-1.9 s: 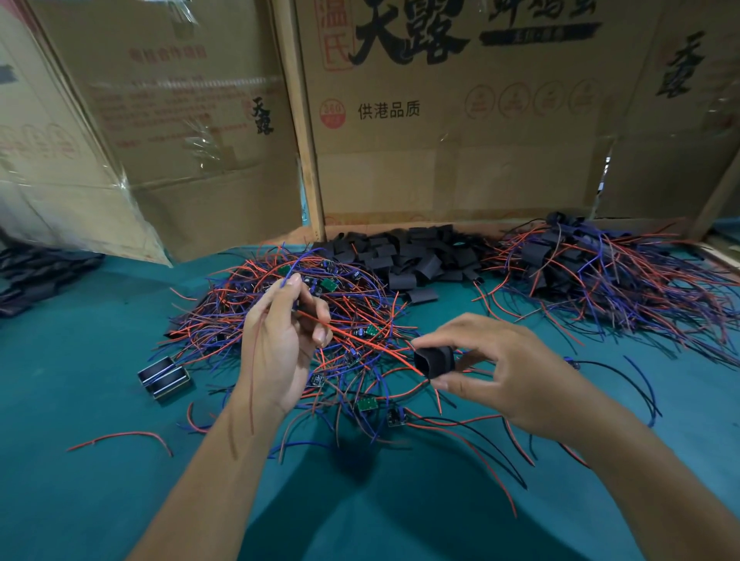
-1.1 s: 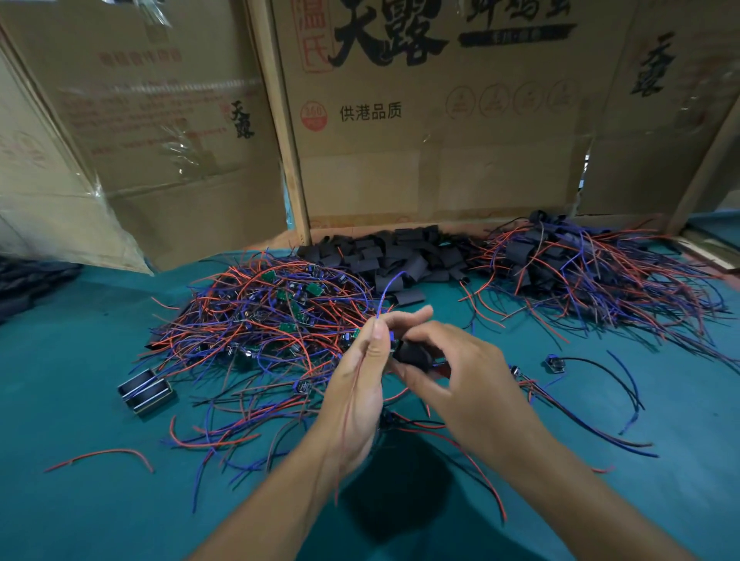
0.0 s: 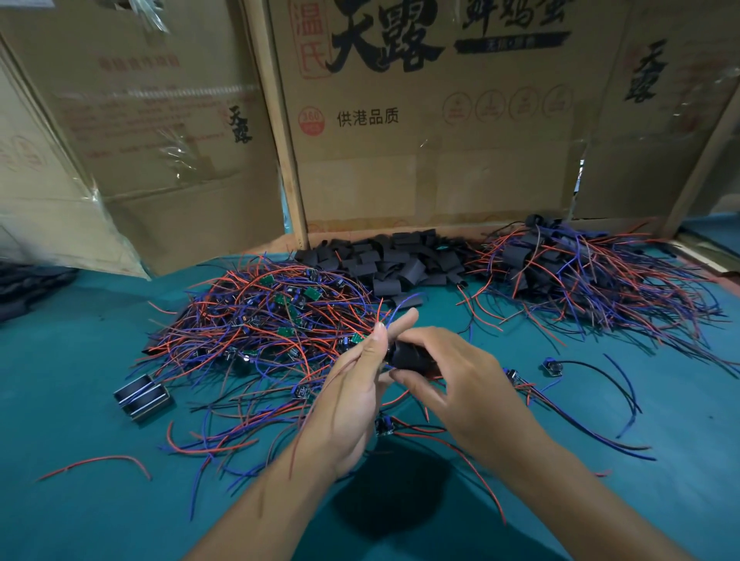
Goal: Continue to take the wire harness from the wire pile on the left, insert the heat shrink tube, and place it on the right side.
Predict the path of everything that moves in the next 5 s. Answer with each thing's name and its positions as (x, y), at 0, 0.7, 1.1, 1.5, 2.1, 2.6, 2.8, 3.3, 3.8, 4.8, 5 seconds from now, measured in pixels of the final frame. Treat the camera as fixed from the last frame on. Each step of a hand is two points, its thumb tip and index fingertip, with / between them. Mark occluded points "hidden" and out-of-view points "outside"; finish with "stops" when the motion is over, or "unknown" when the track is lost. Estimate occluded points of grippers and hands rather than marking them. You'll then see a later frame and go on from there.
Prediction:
black heat shrink tube: (410, 357) (430, 341) (427, 346) (420, 343) (421, 348) (418, 352) (415, 364) (456, 287) (490, 264) (545, 227) (545, 227)
wire harness with small circuit board: (388, 352) (407, 338) (407, 341) (409, 342) (409, 346) (410, 350) (408, 363) (453, 292) hidden hidden hidden
left hand: (384, 326)/(415, 318) (399, 348)/(401, 338) (400, 350)/(402, 340) (402, 350)/(404, 343) (415, 358)/(410, 353) (408, 353)/(410, 344) (420, 379)/(417, 344) (385, 355)/(387, 345) (359, 339)/(358, 332) (415, 380)/(416, 354) (421, 383)/(420, 354)
right hand: (396, 373)/(394, 339) (416, 352)/(414, 332) (415, 352)/(406, 342) (417, 348)/(410, 354) (408, 354)/(405, 354) (408, 358)/(401, 347) (411, 369)/(402, 354) (453, 291)/(448, 285) (497, 225)/(510, 212) (400, 366)/(397, 372) (400, 362)/(383, 369)

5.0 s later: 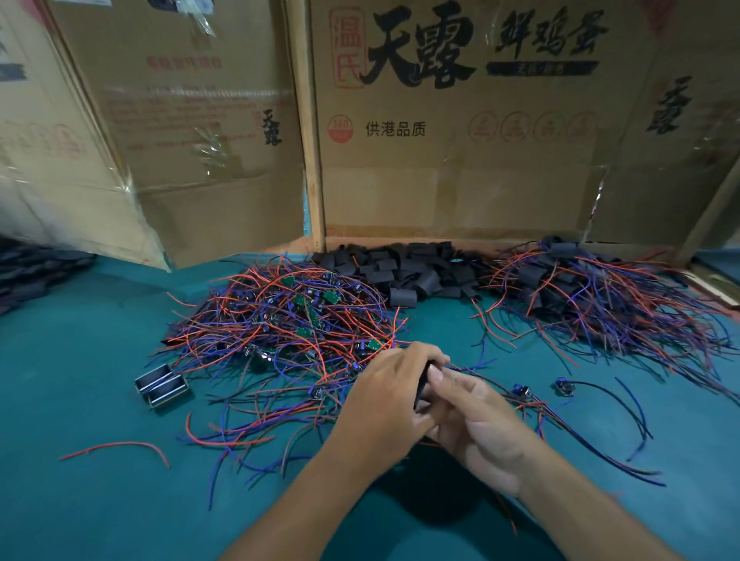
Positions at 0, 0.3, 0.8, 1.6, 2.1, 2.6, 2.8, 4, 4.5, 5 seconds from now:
black heat shrink tube: (422, 386) (436, 370) (436, 378) (491, 347) (459, 357) (429, 379) (423, 383) (454, 355) stops
wire harness with small circuit board: hidden hidden (327, 295) (354, 321) (322, 302) (306, 302) (311, 302) (436, 343) (438, 346) (442, 349)
left hand: (442, 393)/(441, 365) (414, 361)/(418, 324) (319, 310)/(309, 297) (351, 319)/(360, 309) (334, 305)/(322, 279) (318, 298)/(309, 281) (324, 298)/(313, 281) (429, 351)/(436, 317) (428, 353)/(434, 343) (434, 349)/(453, 339)
right hand: (423, 372)/(407, 377) (445, 361)/(425, 361) (446, 360)/(418, 375) (497, 333)/(477, 336) (452, 378)/(446, 356) (424, 400)/(419, 372) (415, 406)/(415, 375) (443, 369)/(445, 326) (449, 368)/(450, 329) (450, 372)/(449, 330)

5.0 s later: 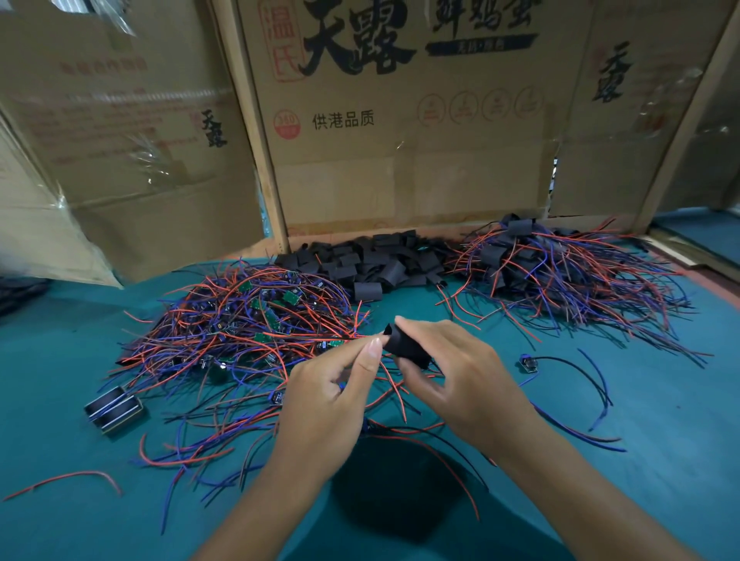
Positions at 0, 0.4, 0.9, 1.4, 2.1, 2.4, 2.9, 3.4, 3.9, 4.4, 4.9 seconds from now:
black heat shrink tube: (407, 346) (408, 353) (521, 192) (544, 219) stops
wire harness with small circuit board: (388, 339) (395, 349) (506, 190) hidden hidden hidden hidden hidden hidden hidden hidden
black heat shrink tube: hidden hidden hidden hidden hidden hidden (368, 368) (416, 340) (411, 348) (414, 347) (409, 350)
wire harness with small circuit board: hidden hidden hidden hidden hidden hidden hidden hidden (286, 393) (248, 323) (241, 304)
left hand: (375, 340)/(396, 328) (387, 350)/(403, 343) (342, 341)/(340, 349) (319, 340)/(309, 371) (331, 354)/(315, 382) (324, 357)/(311, 374) (391, 391)/(378, 333) (285, 354)/(287, 361) (291, 393)/(287, 388) (257, 326)/(251, 313) (243, 299)/(253, 288)
right hand: (401, 362)/(399, 319) (411, 366)/(402, 342) (521, 196)/(531, 202) (386, 279)/(388, 268) (373, 300)/(377, 281) (380, 273)/(388, 277) (362, 359)/(351, 379) (412, 335)/(408, 337) (407, 340)/(398, 346) (410, 339)/(401, 348) (406, 345)/(398, 351)

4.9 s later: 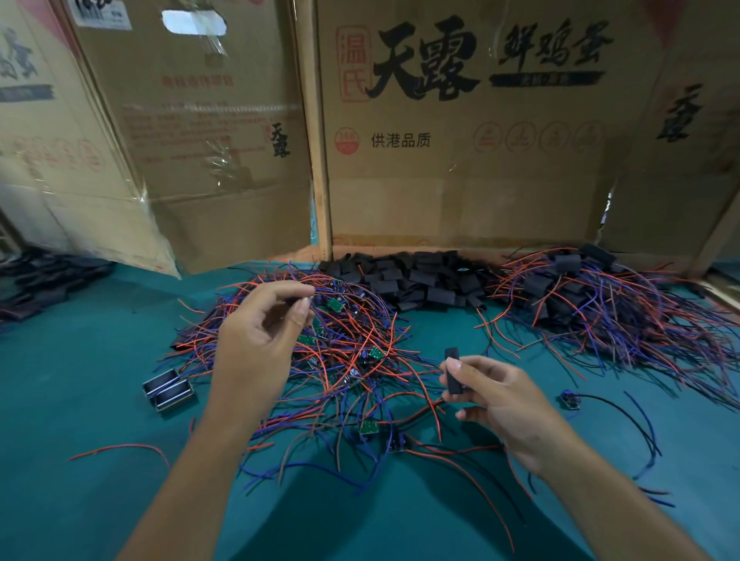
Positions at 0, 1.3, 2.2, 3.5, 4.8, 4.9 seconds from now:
black heat shrink tube: (453, 371) (413, 394) (399, 410) (444, 364) (447, 358) (444, 356)
wire harness with small circuit board: (303, 308) (311, 307) (307, 308) (418, 352) (427, 353) (427, 351)
left hand: (304, 303)/(316, 295) (315, 307)/(308, 293) (316, 306)/(305, 294) (412, 363)/(414, 328) (404, 359)/(422, 354) (402, 357)/(422, 352)
right hand: (452, 366)/(440, 370) (407, 412)/(398, 373) (397, 428)/(382, 388) (431, 376)/(434, 344) (444, 366)/(436, 325) (449, 358)/(431, 323)

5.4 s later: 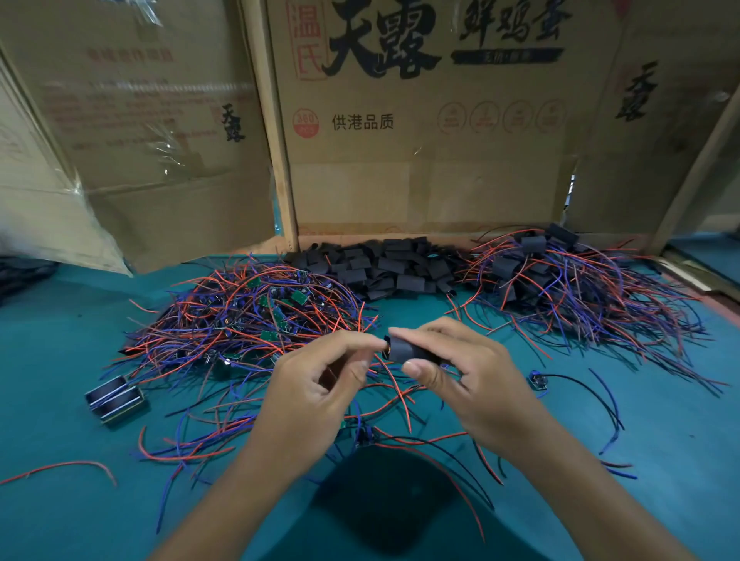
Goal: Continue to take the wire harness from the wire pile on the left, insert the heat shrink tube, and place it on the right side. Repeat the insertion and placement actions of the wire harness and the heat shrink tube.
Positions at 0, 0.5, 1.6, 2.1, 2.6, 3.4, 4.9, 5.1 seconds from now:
black heat shrink tube: (410, 350) (402, 369) hidden hidden hidden hidden hidden hidden
wire harness with small circuit board: (388, 346) (382, 362) hidden hidden hidden hidden hidden hidden
black heat shrink tube: hidden hidden hidden hidden (371, 378) (409, 359) (437, 339) (423, 333)
wire harness with small circuit board: hidden hidden hidden hidden hidden (314, 370) (280, 316) (304, 332)
left hand: (364, 357)/(387, 352) (371, 367)/(389, 364) (291, 353)/(279, 367) (293, 350)/(282, 360) (395, 400)/(373, 348) (325, 370)/(324, 347) (287, 316)/(295, 316) (320, 338)/(323, 335)
right hand: (404, 360)/(389, 328) (388, 382)/(381, 351) (392, 275)/(399, 264) (365, 256)/(369, 258) (376, 370)/(372, 389) (408, 342)/(391, 356) (442, 325)/(425, 333) (418, 343)/(415, 326)

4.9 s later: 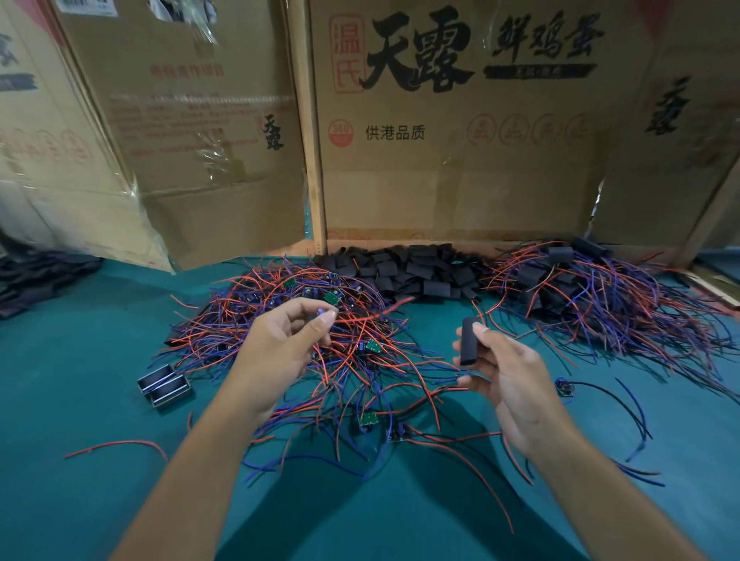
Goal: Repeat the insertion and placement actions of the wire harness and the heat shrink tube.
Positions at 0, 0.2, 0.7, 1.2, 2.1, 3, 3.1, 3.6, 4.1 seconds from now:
black heat shrink tube: (468, 342) (460, 335) (405, 398) (420, 395) (390, 433) (451, 386) (458, 371) (458, 356) (451, 364)
wire harness with small circuit board: (323, 315) (346, 330) (363, 343) (333, 346) (348, 358) (306, 352) (296, 346) (285, 334) (300, 342)
left hand: (329, 315)/(336, 315) (361, 336)/(364, 334) (379, 348)/(383, 347) (342, 350)/(343, 359) (386, 361)/(371, 375) (349, 356)/(334, 377) (342, 348)/(328, 368) (327, 329)/(319, 350) (348, 345)/(330, 363)
right hand: (474, 329)/(456, 337) (456, 344)/(453, 328) (397, 414)/(395, 381) (418, 409)/(413, 391) (386, 447)/(382, 424) (452, 394)/(439, 382) (457, 379)/(447, 364) (447, 374)/(446, 342) (438, 379)/(438, 351)

